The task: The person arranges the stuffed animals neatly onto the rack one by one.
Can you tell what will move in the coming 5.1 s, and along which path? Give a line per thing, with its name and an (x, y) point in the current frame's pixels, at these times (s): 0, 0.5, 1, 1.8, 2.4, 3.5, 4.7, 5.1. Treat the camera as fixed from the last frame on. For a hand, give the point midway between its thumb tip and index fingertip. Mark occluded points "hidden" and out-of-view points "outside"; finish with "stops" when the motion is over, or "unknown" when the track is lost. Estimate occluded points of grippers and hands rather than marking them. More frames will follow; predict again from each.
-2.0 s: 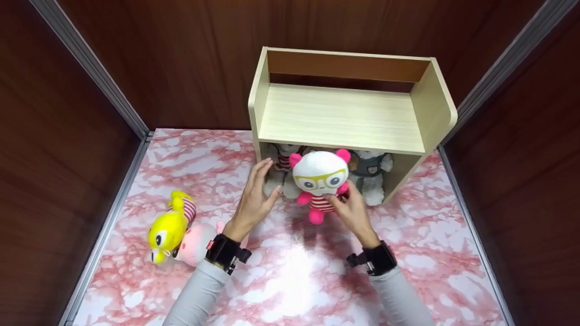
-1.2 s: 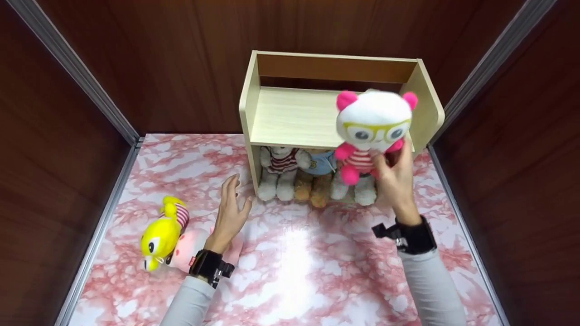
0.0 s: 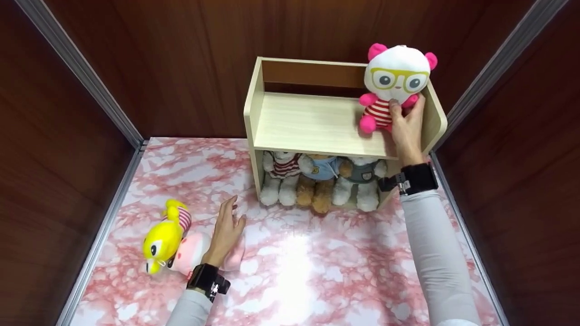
pink frog plush: (194, 252) (194, 252) (194, 252) (194, 252) (220, 264) (257, 238) (286, 218) (286, 212)
left hand: (245, 203) (244, 204) (237, 206) (235, 212) (247, 231) (266, 198) (263, 184) (260, 185)
right hand: (406, 92) (404, 92) (406, 92) (409, 115) (403, 134) (383, 158) (316, 197) (308, 206)

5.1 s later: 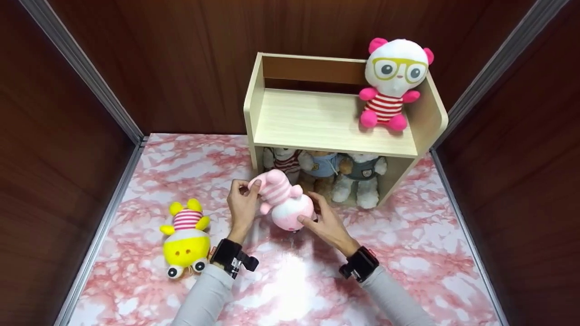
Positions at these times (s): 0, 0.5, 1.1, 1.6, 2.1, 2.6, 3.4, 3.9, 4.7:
pink frog plush: (285, 202) (295, 201) (301, 205) (298, 204) (298, 196) (299, 192) (303, 190) (313, 183) (342, 133)
left hand: (260, 181) (266, 182) (291, 200) (291, 204) (291, 206) (294, 203) (299, 201) (290, 196) (279, 198)
right hand: (307, 202) (313, 197) (314, 195) (311, 192) (331, 180) (322, 189) (315, 197) (325, 189) (354, 143)

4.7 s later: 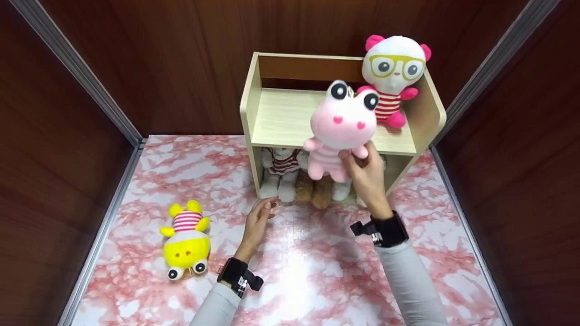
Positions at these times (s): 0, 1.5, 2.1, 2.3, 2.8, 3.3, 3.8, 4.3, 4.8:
pink frog plush: (340, 131) (330, 75) stops
left hand: (278, 198) (270, 198) (269, 200) (266, 197) (244, 193) (214, 196) (190, 207) (198, 213) (199, 211)
right hand: (351, 142) (349, 81) (356, 95) (361, 109) (387, 156) (379, 177) (379, 183) stops

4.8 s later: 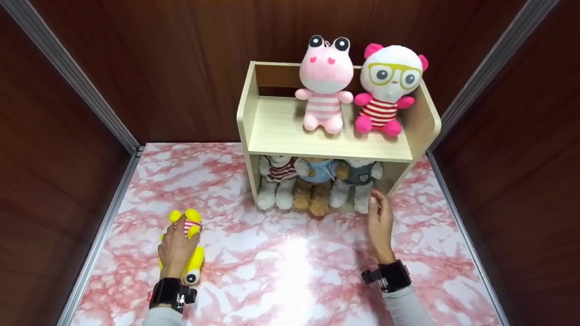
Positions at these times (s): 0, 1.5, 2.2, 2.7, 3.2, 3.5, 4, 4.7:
yellow frog plush: (186, 248) (253, 216) (261, 216) (268, 214) (284, 209) (286, 204) (287, 195) (290, 180)
left hand: (196, 219) (277, 215) (289, 218) (288, 217) (264, 211) (266, 204) (270, 185) (286, 192)
right hand: (377, 192) (333, 192) (302, 206) (309, 208) (328, 201) (329, 202) (308, 205) (308, 194)

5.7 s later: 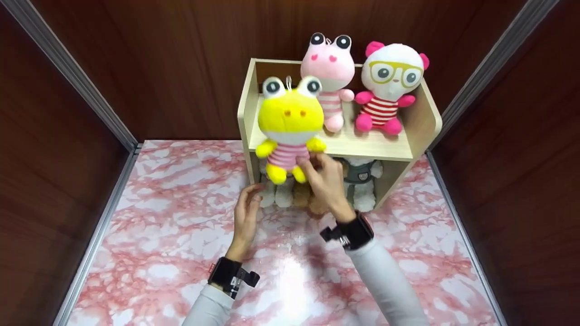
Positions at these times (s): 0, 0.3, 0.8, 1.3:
yellow frog plush: (290, 129) (284, 98) (280, 83) (278, 85)
right hand: (305, 157) (299, 129) (294, 110) (293, 111)

